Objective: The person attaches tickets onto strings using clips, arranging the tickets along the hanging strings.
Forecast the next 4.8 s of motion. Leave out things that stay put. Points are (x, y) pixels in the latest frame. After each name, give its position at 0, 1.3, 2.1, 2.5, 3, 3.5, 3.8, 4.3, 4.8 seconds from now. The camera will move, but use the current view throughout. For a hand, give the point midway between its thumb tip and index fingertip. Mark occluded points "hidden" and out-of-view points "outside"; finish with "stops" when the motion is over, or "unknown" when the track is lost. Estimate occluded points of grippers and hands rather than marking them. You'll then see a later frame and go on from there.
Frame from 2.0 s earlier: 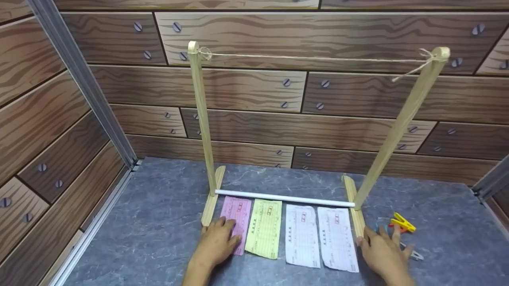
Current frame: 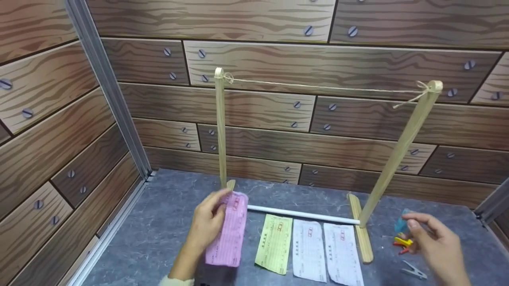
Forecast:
pink ticket: (228, 230) (239, 136) (244, 116) (239, 114) (245, 115) (249, 110) (247, 111) (244, 109) (250, 108)
blue clip: (402, 222) (354, 153) (346, 146) (329, 136) (306, 114) (272, 84) (254, 69) (243, 81) (239, 80)
left hand: (236, 200) (240, 109) (243, 85) (240, 85) (242, 90) (240, 88) stops
right hand: (406, 219) (359, 153) (348, 144) (332, 133) (307, 112) (273, 81) (260, 62) (246, 75) (284, 81)

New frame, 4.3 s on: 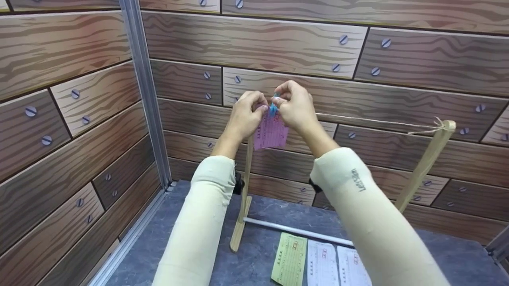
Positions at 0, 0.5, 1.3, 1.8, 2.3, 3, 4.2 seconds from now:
pink ticket: (271, 130) (282, 131) (291, 139) stops
gray clip: outside outside outside outside outside (395, 255) (396, 230)
left hand: (274, 113) (273, 110) (245, 178) (285, 240) (290, 241) (287, 247) (294, 231)
right hand: (282, 102) (316, 110) (415, 218) unknown

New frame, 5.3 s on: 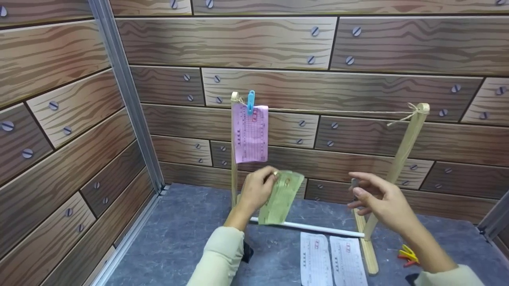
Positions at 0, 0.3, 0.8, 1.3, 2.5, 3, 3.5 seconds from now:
green ticket: (281, 198) (285, 172) (289, 145) (289, 142) (287, 148) stops
gray clip: (355, 185) (359, 181) (366, 178) (367, 171) (291, 113) (289, 117) (283, 111)
left hand: (286, 177) (287, 154) (287, 116) (287, 119) (287, 125) (286, 126) (284, 120)
right hand: (356, 185) (360, 181) (367, 178) (368, 171) (299, 110) (294, 113) (333, 116)

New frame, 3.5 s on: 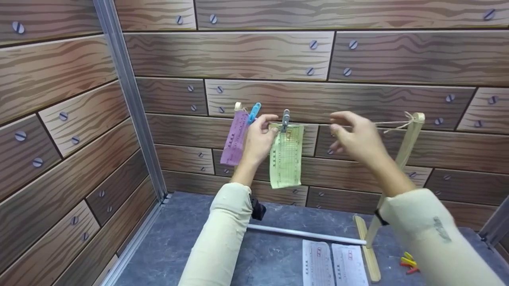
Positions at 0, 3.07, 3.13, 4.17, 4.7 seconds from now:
green ticket: (286, 156) (292, 146) stops
white ticket: (317, 265) (312, 254) (313, 254) (299, 249) (299, 236)
yellow clip: (409, 260) hidden (413, 248) (401, 224) (392, 209)
left hand: (285, 129) (311, 255) (310, 255) (306, 226) (308, 207)

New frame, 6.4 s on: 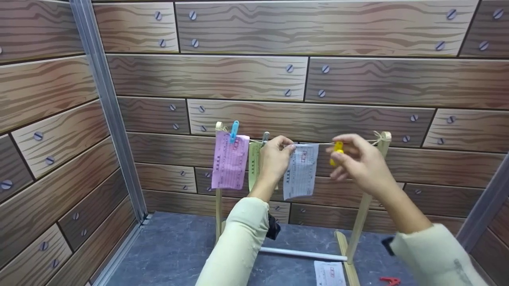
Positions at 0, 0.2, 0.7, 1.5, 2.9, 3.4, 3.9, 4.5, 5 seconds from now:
white ticket: (301, 171) (302, 172) (290, 169) (317, 167) stops
white ticket: (329, 274) (329, 274) (329, 274) (329, 274) (332, 284) outside (320, 282) (317, 253) (338, 199)
yellow clip: (336, 153) (319, 141) (303, 146) (301, 142) stops
red clip: (390, 280) (390, 280) (390, 280) (390, 280) (383, 284) (387, 275) (384, 267) (379, 246) (384, 230)
left hand: (301, 149) (301, 151) (299, 154) (290, 169) (329, 281) (318, 279) (314, 267) (315, 225) (329, 178)
right hand: (337, 153) (323, 141) (305, 144) (387, 209) outside (386, 278) (380, 268) (377, 243) (381, 230)

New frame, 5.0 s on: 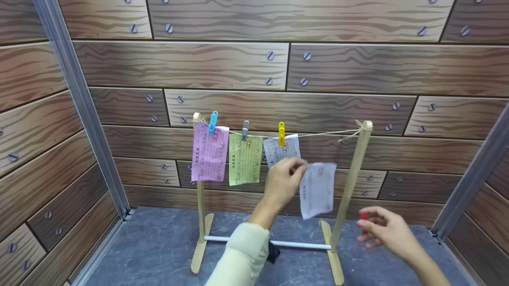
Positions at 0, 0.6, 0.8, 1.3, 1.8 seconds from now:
white ticket: (317, 190) (321, 159) (328, 160) (329, 162) hidden
red clip: (363, 219) (364, 192) (368, 185) (345, 135) hidden
left hand: (311, 169) (315, 134) (319, 137) (321, 139) unknown
right hand: (362, 218) (361, 194) (364, 186) (348, 135) unknown

